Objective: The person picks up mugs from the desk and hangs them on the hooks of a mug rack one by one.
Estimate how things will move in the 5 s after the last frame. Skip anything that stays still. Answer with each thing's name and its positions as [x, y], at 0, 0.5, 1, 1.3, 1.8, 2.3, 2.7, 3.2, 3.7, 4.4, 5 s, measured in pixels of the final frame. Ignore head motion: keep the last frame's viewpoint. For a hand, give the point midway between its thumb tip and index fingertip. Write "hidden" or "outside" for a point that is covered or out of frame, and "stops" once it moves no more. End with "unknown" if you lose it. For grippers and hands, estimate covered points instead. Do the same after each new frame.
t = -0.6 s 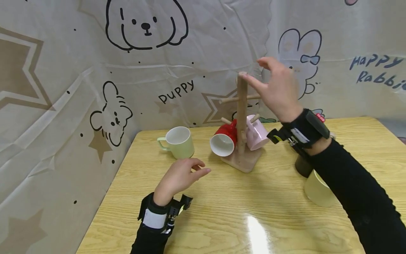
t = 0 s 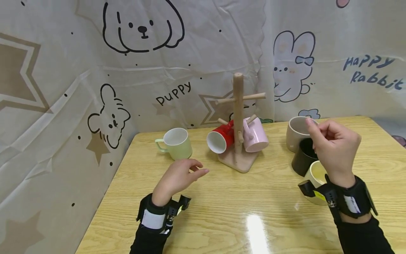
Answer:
left hand: [202, 169] [201, 168] [199, 167] [199, 167] [199, 167] [200, 167] [201, 168] [201, 168] [201, 168] [180, 154] [156, 141]
right hand: [301, 129] [298, 132] [307, 131] [307, 132] [295, 139] [277, 159] [272, 168] [271, 171] stops

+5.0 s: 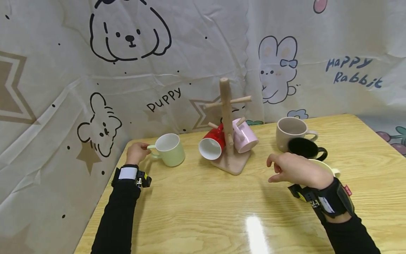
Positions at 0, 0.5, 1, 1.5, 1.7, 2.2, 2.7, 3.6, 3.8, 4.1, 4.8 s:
light green ribbed mug: [170, 150] [177, 148] [171, 156] [212, 166] [224, 168] [237, 187] [235, 181] [246, 168] [245, 166] [242, 163] [234, 160]
left hand: [148, 147] [155, 145] [149, 151] [184, 159] [194, 160] [208, 173] [208, 171] [199, 166] [193, 168] [193, 171] [196, 175]
right hand: [262, 173] [260, 174] [259, 173] [260, 171] [260, 170] [261, 161] [237, 165] [240, 163] [242, 159] [241, 157] [232, 156]

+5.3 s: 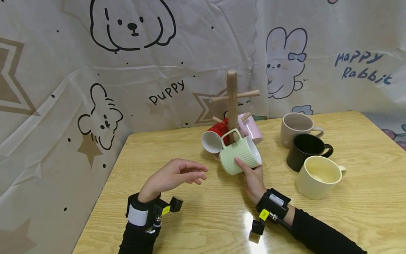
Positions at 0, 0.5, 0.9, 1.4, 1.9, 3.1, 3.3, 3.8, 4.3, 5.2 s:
light green ribbed mug: [240, 156] [242, 156] [248, 155] stops
pale yellow mug: [319, 178] [319, 178] [319, 178] [319, 178] [319, 178] [291, 155] [268, 157] [232, 162] [229, 166] [218, 173]
left hand: [201, 171] [202, 171] [200, 170] [199, 170] [199, 171] [198, 171] [198, 171] [195, 170] [196, 160] [215, 162]
right hand: [236, 153] [237, 153] [258, 148] [273, 148] [330, 165] [307, 144] [284, 145] [251, 150] [245, 154] [234, 160]

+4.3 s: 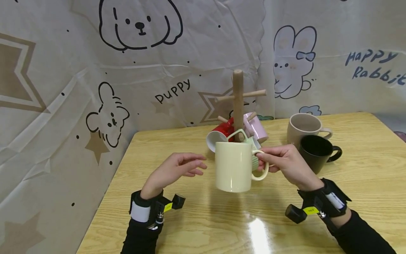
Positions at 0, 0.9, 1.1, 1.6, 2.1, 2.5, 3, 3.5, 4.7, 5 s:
pale yellow mug: [234, 167] [223, 173] [221, 169] [202, 120] [213, 120] [218, 120] [222, 119] stops
left hand: [201, 159] [220, 162] [216, 156] [193, 117] [203, 115] [208, 114] [210, 112] [209, 114] [171, 131] [178, 135]
right hand: [251, 155] [239, 160] [244, 155] [257, 148] [254, 150] [255, 149] [253, 150] [252, 151] [257, 146] [263, 144]

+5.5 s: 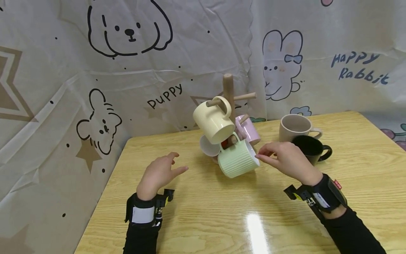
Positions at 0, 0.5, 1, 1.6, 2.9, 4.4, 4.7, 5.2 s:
wooden mug rack: [233, 119] [233, 119] [232, 118] [231, 122] [229, 126] [230, 122] stops
light green ribbed mug: [239, 159] [239, 159] [239, 159] [226, 159] [212, 154] stops
pale yellow mug: [214, 122] [214, 122] [214, 122] [213, 117] [210, 113] stops
black mug: [308, 148] [308, 148] [308, 148] [308, 148] [308, 148] [304, 155] [304, 144] [295, 136]
right hand: [252, 155] [253, 120] [242, 103] [238, 107] [225, 114] [316, 148] [318, 140] [312, 131]

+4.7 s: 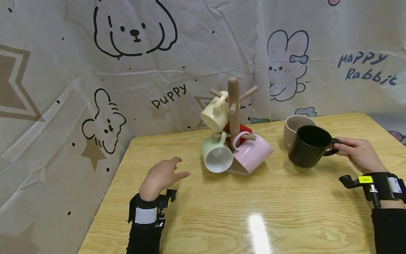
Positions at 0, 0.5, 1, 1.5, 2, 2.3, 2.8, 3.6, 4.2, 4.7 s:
black mug: [310, 146] [301, 137] [253, 158] [236, 164] [233, 164] [229, 167] [225, 170] [214, 150] [219, 134] [223, 134]
left hand: [182, 165] [182, 165] [184, 165] [183, 165] [191, 153] [211, 150] [223, 156] [208, 141] [211, 126] [214, 128]
right hand: [324, 141] [318, 133] [272, 143] [253, 151] [252, 153] [249, 156] [244, 159] [266, 139] [266, 140] [259, 144]

